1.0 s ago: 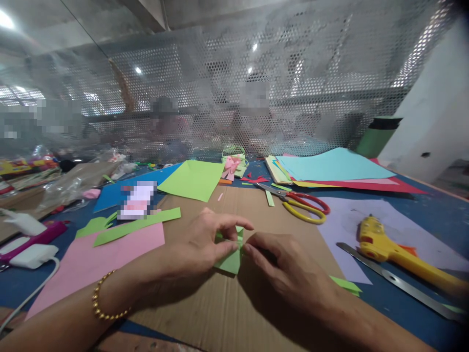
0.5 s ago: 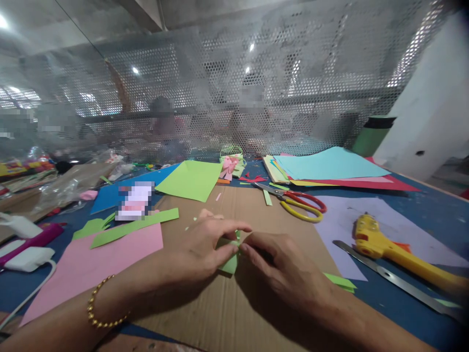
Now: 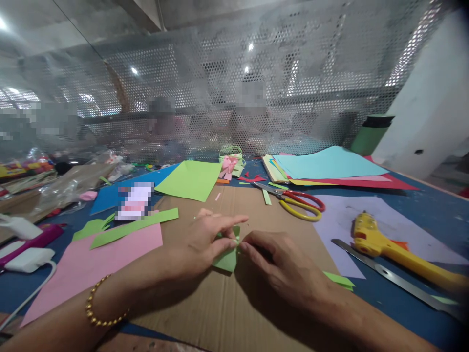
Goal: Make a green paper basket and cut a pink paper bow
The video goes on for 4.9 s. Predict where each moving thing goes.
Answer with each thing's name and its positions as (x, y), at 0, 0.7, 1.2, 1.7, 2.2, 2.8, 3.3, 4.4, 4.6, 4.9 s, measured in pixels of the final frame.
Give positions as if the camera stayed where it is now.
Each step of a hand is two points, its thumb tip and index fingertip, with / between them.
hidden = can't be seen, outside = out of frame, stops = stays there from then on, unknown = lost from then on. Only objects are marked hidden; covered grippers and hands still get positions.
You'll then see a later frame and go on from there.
green paper basket: (228, 254) (228, 252) (207, 227) (238, 251) (241, 265) (241, 269) (239, 270) (237, 282) (235, 280) (231, 280)
long green paper handle strip: (333, 279) (333, 279) (251, 180) (262, 184) (288, 185) (296, 186) (287, 191) (282, 188) (303, 183) (333, 227)
left hand: (235, 236)/(247, 218) (233, 244)/(248, 220) (221, 205)/(223, 191) (249, 226)/(241, 203) (249, 232)/(246, 219) (249, 231)/(247, 223) (251, 232)/(248, 223) (245, 239)/(249, 227) (240, 236)/(246, 222) (236, 229)/(244, 221)
right hand: (241, 244)/(253, 265) (242, 245)/(250, 266) (284, 219)/(274, 223) (257, 216)/(256, 223) (254, 219)/(265, 234) (253, 220)/(267, 236) (251, 221)/(263, 238) (255, 221)/(260, 231) (252, 228)/(257, 236) (248, 240)/(243, 252)

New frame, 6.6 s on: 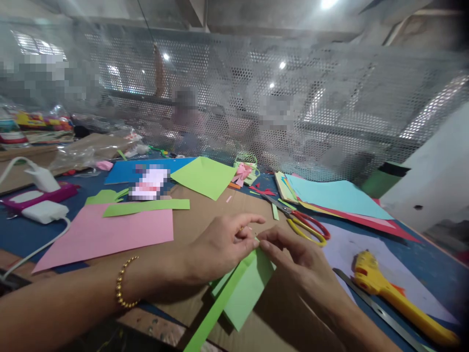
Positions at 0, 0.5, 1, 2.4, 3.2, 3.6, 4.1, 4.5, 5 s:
green paper basket: (245, 285) (245, 283) (242, 291) (254, 244) (263, 329) outside (247, 265) (239, 279) (237, 278)
long green paper handle strip: (218, 306) (214, 307) (196, 318) (252, 236) (240, 341) outside (290, 235) (301, 238) (287, 232)
left hand: (258, 242)/(267, 223) (255, 247)/(267, 221) (257, 259)/(273, 205) (234, 227)/(247, 221) (244, 302)/(279, 345) (262, 323)/(279, 344) (244, 243)/(238, 260) (258, 248)/(238, 267) unknown
right hand: (260, 241)/(259, 250) (261, 240)/(265, 247) (261, 249)/(265, 258) (277, 235)/(280, 254) (278, 289)/(282, 301) (269, 271)/(254, 266) (274, 256)/(272, 250) (270, 254)/(267, 256) outside

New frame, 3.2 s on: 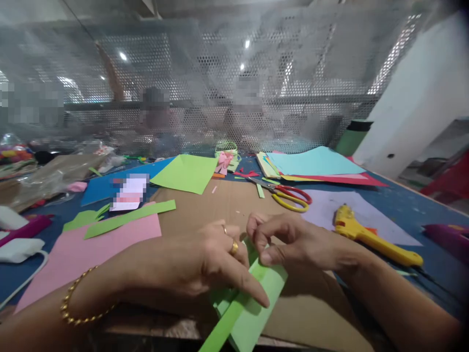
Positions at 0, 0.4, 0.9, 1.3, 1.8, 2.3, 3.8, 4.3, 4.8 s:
green paper basket: (251, 298) (250, 324) (232, 246) (226, 261) (224, 261) (222, 260) (202, 223) (203, 226) (207, 235)
long green paper handle strip: (231, 315) (260, 319) (266, 208) (276, 208) (264, 207) (253, 205) (233, 171) (231, 169) (238, 180)
red and yellow scissors: (283, 193) (283, 193) (283, 193) (283, 193) (283, 193) (283, 193) (297, 203) (275, 220) (270, 223)
left hand: (233, 280)/(266, 308) (251, 293)/(268, 307) (227, 227)/(223, 244) (239, 228)/(223, 250) unknown
right hand: (257, 260)/(267, 269) (248, 246)/(239, 246) (255, 231)/(254, 227) (251, 230)/(250, 233) (424, 222)/(425, 239) (399, 250)/(388, 248) (275, 196)/(276, 195) (261, 225)/(258, 218) (257, 230)/(258, 228)

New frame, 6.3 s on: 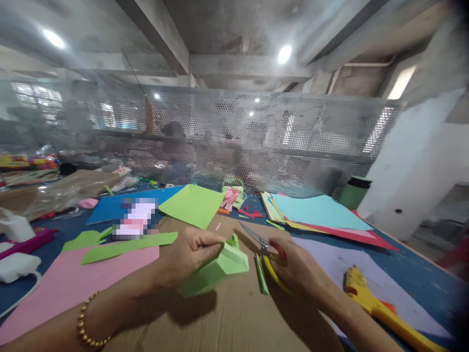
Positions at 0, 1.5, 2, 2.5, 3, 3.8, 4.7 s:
green paper basket: (216, 268) hidden (215, 295) (222, 292) (228, 291) (230, 310) (229, 315)
long green paper handle strip: (234, 241) hidden (236, 253) (236, 265) (239, 261) (241, 283) (241, 282)
red and yellow scissors: (268, 253) (271, 244) stops
short pale green paper scrap: (262, 275) (214, 175) hidden hidden hidden hidden hidden
left hand: (228, 247)/(233, 260) (244, 338)/(269, 341) (233, 259)/(243, 268) (238, 274)/(248, 275) (232, 268)/(243, 269) (233, 284)/(230, 296) (229, 280)/(229, 290)
right hand: (270, 255)/(268, 251) (237, 183)/(236, 190) unknown

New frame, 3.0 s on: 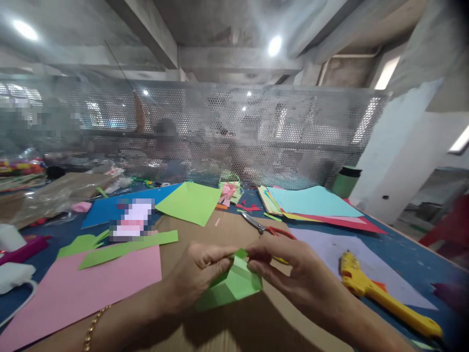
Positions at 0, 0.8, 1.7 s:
green paper basket: (231, 284) (234, 301) (234, 307)
long green paper handle strip: (240, 254) (243, 275) (243, 274)
left hand: (234, 261)/(245, 261) (235, 276)/(233, 288) (232, 273)/(232, 283)
right hand: (250, 260)/(245, 265) (257, 275)/(243, 285) (251, 272)/(245, 286)

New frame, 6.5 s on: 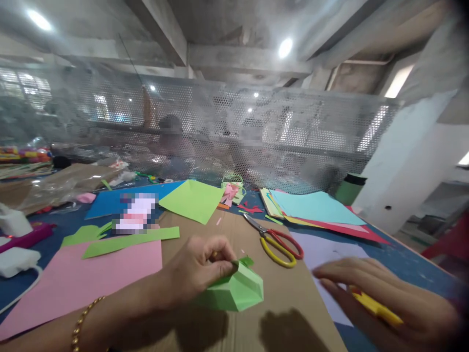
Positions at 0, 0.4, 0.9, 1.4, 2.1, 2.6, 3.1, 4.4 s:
green paper basket: (234, 288) (232, 290) (233, 299) (232, 303) stops
long green paper handle strip: (245, 262) (244, 267) (246, 272) stops
left hand: (235, 267)/(230, 275) (234, 268)/(230, 276) (234, 275)/(232, 284) (235, 280)/(230, 285) (236, 276)/(228, 281) (238, 277)/(229, 280) (238, 281)/(232, 288) (239, 274)/(238, 283)
right hand: (309, 281)/(301, 277) (254, 270)/(248, 281) (258, 279)/(247, 290) (253, 278)/(249, 289) (256, 273)/(257, 282) (255, 274)/(255, 283) (253, 276)/(248, 272) (251, 276)/(250, 292)

